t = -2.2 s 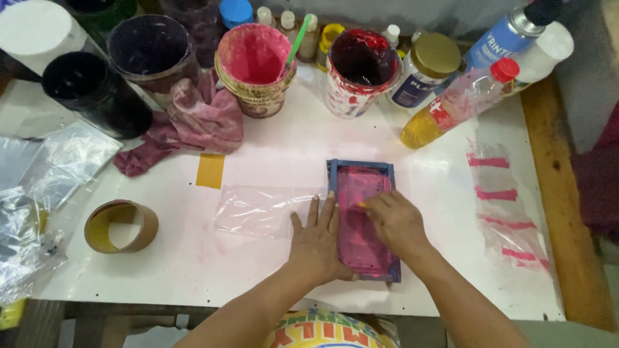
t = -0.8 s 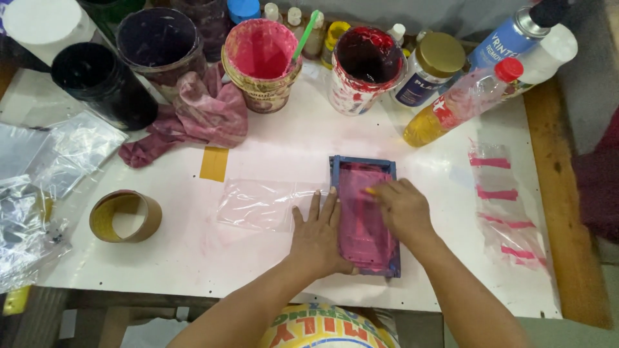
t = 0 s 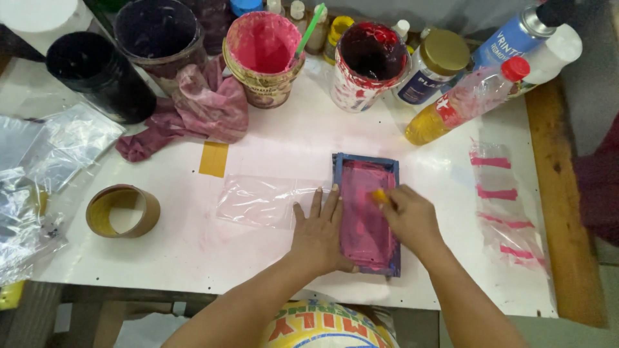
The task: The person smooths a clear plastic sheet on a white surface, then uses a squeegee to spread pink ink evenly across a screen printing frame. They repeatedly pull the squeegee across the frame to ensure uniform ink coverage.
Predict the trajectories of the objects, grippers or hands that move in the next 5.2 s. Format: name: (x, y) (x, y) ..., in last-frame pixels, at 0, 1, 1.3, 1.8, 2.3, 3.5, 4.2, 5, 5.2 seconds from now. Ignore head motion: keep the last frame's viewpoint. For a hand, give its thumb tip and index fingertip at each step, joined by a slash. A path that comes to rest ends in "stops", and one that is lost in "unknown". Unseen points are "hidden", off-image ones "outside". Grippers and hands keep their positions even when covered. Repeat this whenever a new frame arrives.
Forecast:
small squeegee with yellow-orange handle: (381, 197) (371, 179) (367, 171) (368, 218) (359, 235) (367, 185) (359, 179) (375, 190) (366, 184)
right hand: (380, 204)/(383, 198) (372, 185)/(376, 187) (370, 171)/(370, 173) (371, 222)/(369, 221) (367, 237)/(361, 236) (370, 186)/(368, 185) (362, 181)/(360, 181) (380, 194)/(377, 186) (371, 185)/(369, 184)

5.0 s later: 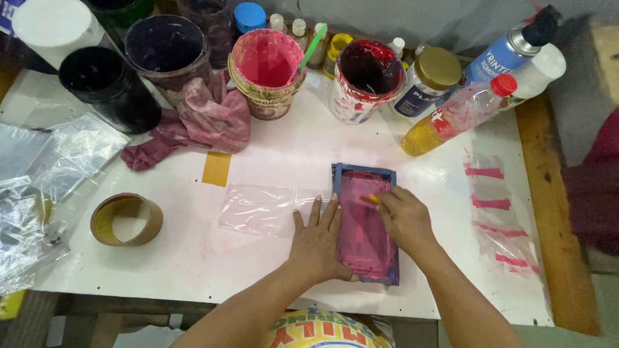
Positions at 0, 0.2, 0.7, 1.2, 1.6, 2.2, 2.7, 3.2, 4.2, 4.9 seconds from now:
small squeegee with yellow-orange handle: (374, 199) (366, 193) (369, 219) (361, 258) (369, 186) (372, 201) (362, 261) (356, 194) (364, 204) (359, 192)
right hand: (379, 203)/(376, 195) (370, 194)/(369, 193) (382, 224)/(371, 219) (363, 263)/(362, 261) (371, 188)/(371, 188) (372, 204)/(373, 203) (364, 264)/(362, 261) (359, 198)/(359, 195) (367, 207)/(366, 206) (361, 193)/(360, 193)

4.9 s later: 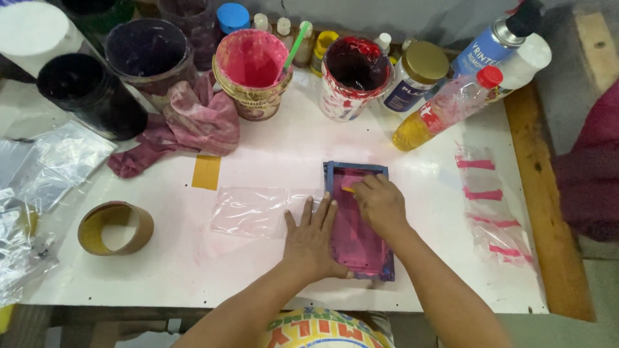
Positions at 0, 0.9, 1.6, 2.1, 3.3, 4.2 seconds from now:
small squeegee with yellow-orange handle: (352, 189) (355, 213) (355, 197) (356, 186) (372, 198) (363, 186)
right hand: (354, 190)/(353, 191) (358, 215)/(360, 215) (356, 198)/(357, 199) (358, 189)/(358, 189) (375, 203)/(377, 200) (365, 195)/(370, 196)

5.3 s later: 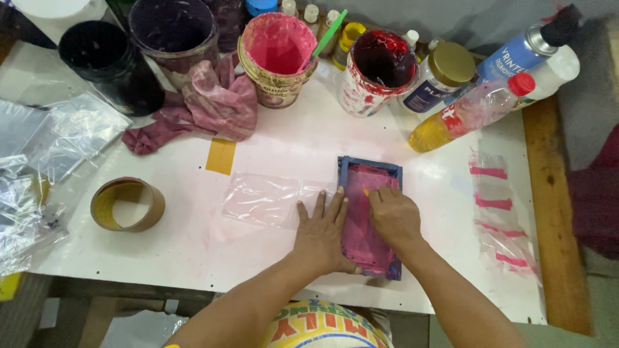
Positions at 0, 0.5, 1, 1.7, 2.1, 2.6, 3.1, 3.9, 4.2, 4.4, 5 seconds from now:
small squeegee with yellow-orange handle: (368, 193) (382, 178) (368, 186) (384, 184) (376, 177) (376, 180) (377, 176) (365, 243) (365, 249) (364, 249) (384, 177)
right hand: (374, 199)/(377, 202) (388, 182)/(387, 181) (374, 189)/(374, 194) (382, 191)/(389, 188) (377, 185)/(383, 186) (375, 187)/(382, 187) (387, 180)/(386, 179) (373, 246)/(367, 247) (374, 249)/(372, 251) (376, 250)/(370, 252) (382, 183)/(389, 181)

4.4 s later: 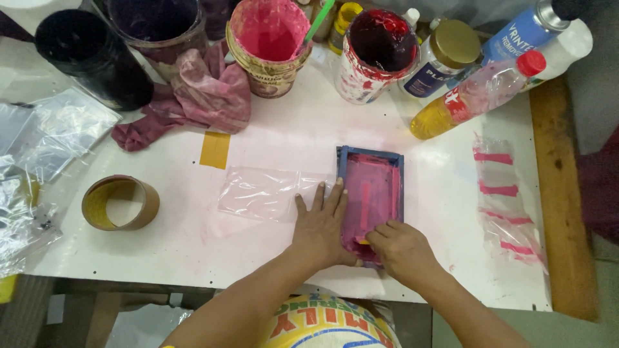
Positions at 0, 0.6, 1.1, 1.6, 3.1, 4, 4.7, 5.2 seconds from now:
small squeegee with yellow-orange handle: (366, 241) (385, 166) (379, 168) (374, 160) (376, 171) (381, 164) (371, 173) (362, 244)
right hand: (378, 241)/(372, 243) (383, 173)/(390, 171) (376, 177)/(384, 174) (381, 159)/(377, 164) (375, 176)/(384, 177) (385, 170)/(389, 165) (373, 176)/(371, 178) (369, 245)/(364, 244)

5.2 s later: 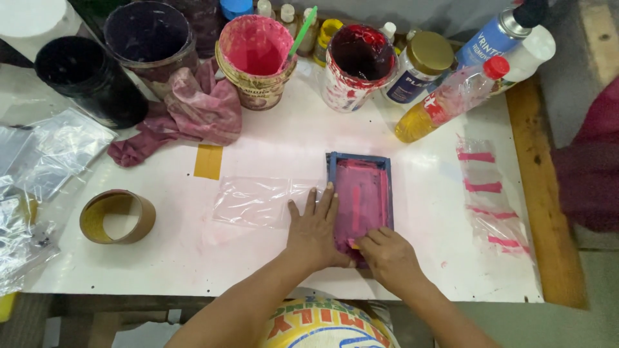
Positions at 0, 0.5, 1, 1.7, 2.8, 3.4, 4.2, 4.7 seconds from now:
small squeegee with yellow-orange handle: (357, 245) (358, 249) (359, 257) (365, 261) (365, 261) (367, 260) (423, 266) (374, 267)
blue screen printing frame with pink mesh: (361, 211) (361, 211) (361, 211) (363, 214) (361, 213) (359, 212) (420, 209) (369, 212)
left hand: (357, 266)/(336, 195) (353, 270)/(337, 195) (347, 273)/(336, 196) (344, 212)/(330, 205) (343, 201)/(328, 206) (319, 195)/(326, 200) (316, 194)/(318, 197) (334, 211)/(329, 218)
right hand: (363, 244)/(358, 244) (361, 251)/(358, 249) (356, 269)/(356, 249) (408, 253)/(409, 241) (388, 242)/(391, 240) (388, 239)/(392, 248) (443, 246)/(441, 252) (398, 245)/(399, 251)

